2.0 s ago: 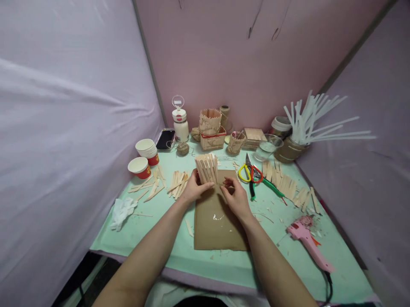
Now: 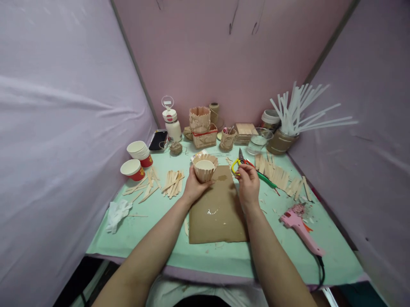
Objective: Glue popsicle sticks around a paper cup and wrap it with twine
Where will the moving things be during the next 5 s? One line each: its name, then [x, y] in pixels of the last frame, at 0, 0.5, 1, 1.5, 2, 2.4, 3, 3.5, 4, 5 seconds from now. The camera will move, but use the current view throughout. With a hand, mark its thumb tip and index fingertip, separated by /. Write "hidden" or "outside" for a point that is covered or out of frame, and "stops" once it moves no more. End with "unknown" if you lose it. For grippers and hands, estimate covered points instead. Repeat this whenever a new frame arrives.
paper cup covered in popsicle sticks: [204, 168] [201, 172] [198, 172] [197, 171] [204, 172] stops
left hand: [213, 182]/[198, 164] [209, 183]/[195, 166] [208, 182]/[198, 171] [207, 181]/[200, 172] [208, 189]/[194, 163] [184, 201]/[187, 199] outside/[261, 290] [237, 270]/[237, 280] [183, 179]/[185, 178] [177, 153]/[172, 141]
right hand: [240, 168]/[240, 166] [232, 170]/[233, 169] [226, 172]/[228, 172] [226, 173]/[227, 173] [225, 173]/[226, 173] [229, 188]/[230, 190] unknown

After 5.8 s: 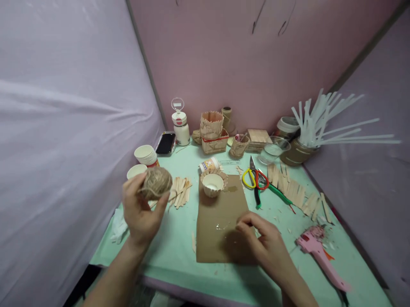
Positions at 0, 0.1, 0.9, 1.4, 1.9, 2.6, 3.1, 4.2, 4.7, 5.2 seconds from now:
ball of jute twine: [175, 196] [173, 208] [233, 241] [276, 214] [270, 226] [221, 237] [220, 229] [203, 226] [146, 214] [162, 226]
right hand: [237, 222]/[238, 230] [224, 240]/[224, 228] [261, 237]/[256, 233] [343, 266]/[340, 248] outside/[401, 271] [326, 244]/[324, 254] [273, 215]/[269, 201] [361, 235]/[350, 246] unknown

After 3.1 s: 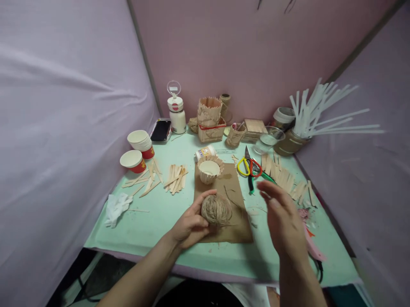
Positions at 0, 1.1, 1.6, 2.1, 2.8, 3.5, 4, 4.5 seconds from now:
ball of jute twine: [216, 211] [198, 209] [141, 198] [157, 211] [152, 207] stops
left hand: [210, 226]/[215, 192] [191, 195]/[204, 196] [137, 189]/[144, 185] [164, 213]/[163, 195] [246, 247]/[239, 228] [207, 233]/[205, 243] [231, 234]/[234, 238] [212, 186]/[199, 167]
right hand: [267, 196]/[263, 184] [346, 208]/[334, 219] unknown

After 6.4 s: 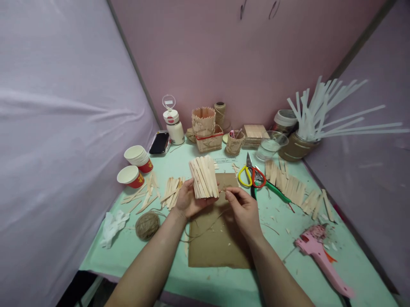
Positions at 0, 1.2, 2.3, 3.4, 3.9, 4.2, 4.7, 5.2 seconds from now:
paper cup covered in popsicle sticks: [204, 177] [211, 178] stops
left hand: [194, 178]/[212, 179] [197, 173]/[214, 175] [211, 184]/[211, 173] [204, 178]/[215, 179] [203, 176]/[216, 179] [204, 177]/[211, 176] [210, 186]/[212, 173] [210, 182]/[213, 174]

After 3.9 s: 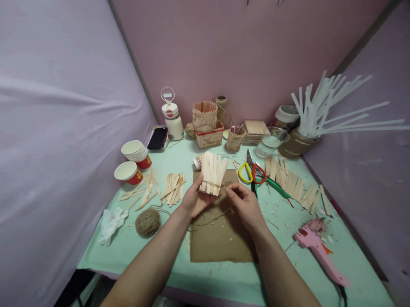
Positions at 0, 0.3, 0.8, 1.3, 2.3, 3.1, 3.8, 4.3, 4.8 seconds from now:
left hand: [205, 172]/[217, 175] [206, 173]/[213, 172] [213, 183]/[213, 169] [213, 179]/[215, 170] [203, 172]/[216, 173] [204, 185]/[215, 179] [212, 191]/[218, 180] [210, 180]/[214, 175] [213, 187]/[216, 180]
right hand: [225, 188]/[226, 192] [225, 190]/[225, 189] [227, 188]/[227, 193] [228, 186]/[228, 193] [226, 187]/[227, 193] [228, 185]/[228, 191] [227, 185]/[227, 191] [231, 181]/[232, 189] [227, 183]/[228, 191]

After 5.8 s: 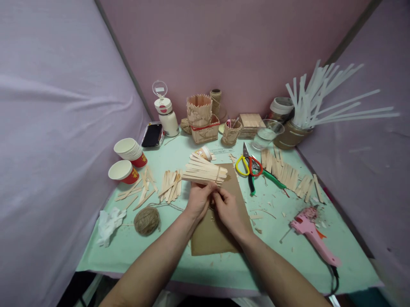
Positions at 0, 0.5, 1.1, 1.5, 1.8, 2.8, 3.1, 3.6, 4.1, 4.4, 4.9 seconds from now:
paper cup covered in popsicle sticks: [204, 171] [203, 168] [192, 183] [187, 191] [181, 196] [194, 174] [198, 171] [204, 174] stops
left hand: [219, 182]/[210, 174] [220, 183]/[209, 173] [202, 197]/[196, 181] [196, 205]/[195, 186] [184, 214]/[192, 194] [202, 184]/[203, 178] [206, 180]/[206, 175] [210, 183]/[209, 179] [207, 181]/[207, 180] [203, 182]/[204, 182] [202, 178]/[206, 178]
right hand: [212, 189]/[210, 199] [213, 193]/[209, 196] [214, 193]/[209, 201] [214, 190]/[212, 201] [207, 189]/[205, 199] [224, 176]/[225, 177] [216, 180]/[218, 176] [220, 180]/[221, 184] [218, 181]/[219, 187] [215, 185]/[218, 191] [217, 182]/[219, 187]

